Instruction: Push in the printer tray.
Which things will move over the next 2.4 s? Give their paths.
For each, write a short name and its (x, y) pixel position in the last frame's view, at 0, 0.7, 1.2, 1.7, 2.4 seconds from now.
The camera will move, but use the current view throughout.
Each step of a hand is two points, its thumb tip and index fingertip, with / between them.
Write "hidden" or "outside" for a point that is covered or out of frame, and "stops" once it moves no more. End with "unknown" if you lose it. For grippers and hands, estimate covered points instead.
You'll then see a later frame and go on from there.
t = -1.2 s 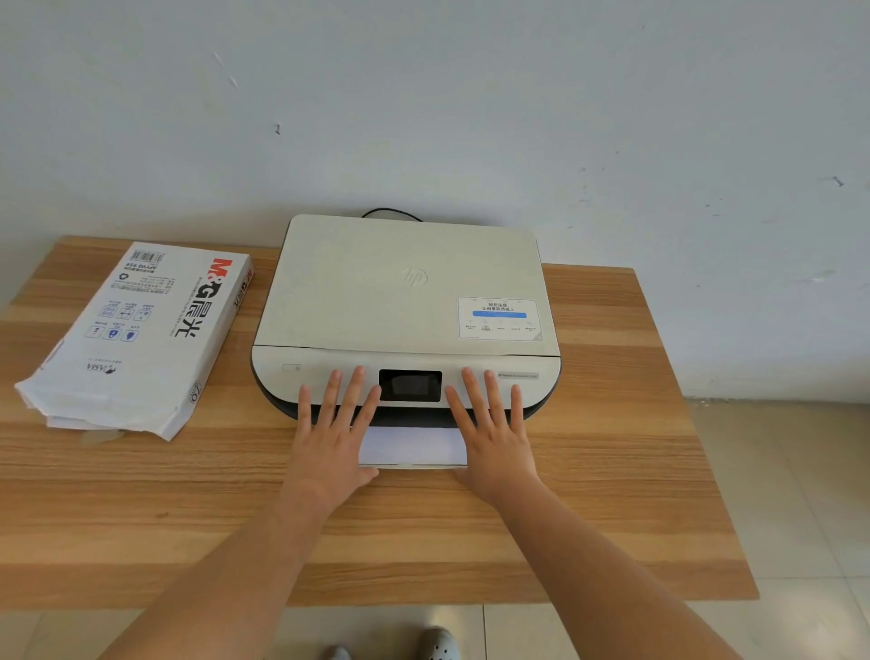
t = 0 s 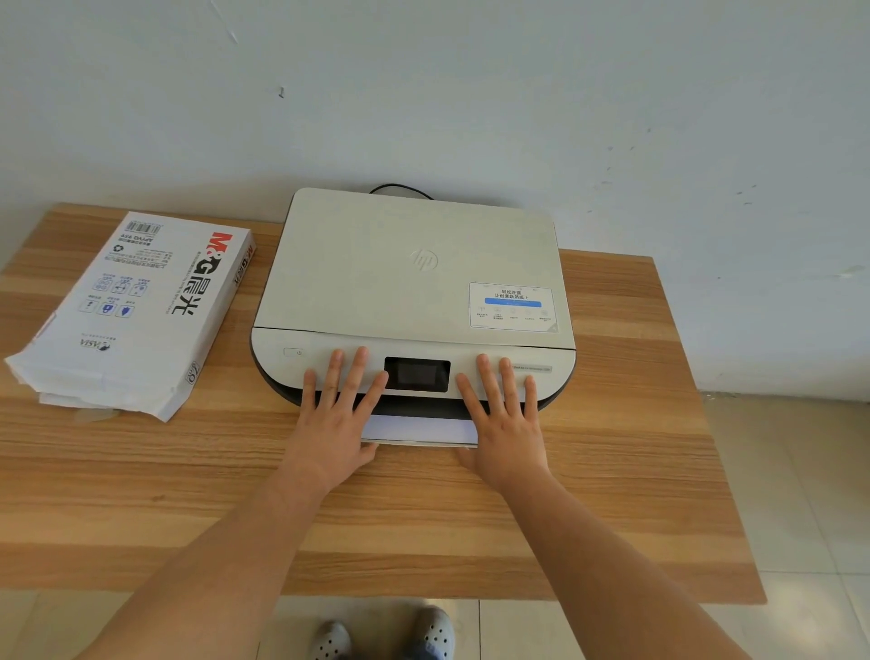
left hand: (372, 444)/(377, 368) (374, 432)/(376, 369) (375, 426)/(376, 367) stops
right hand: (458, 451)/(468, 373) (460, 440)/(467, 371) (464, 436)/(467, 372) (460, 431)/(466, 372) (465, 427)/(465, 372)

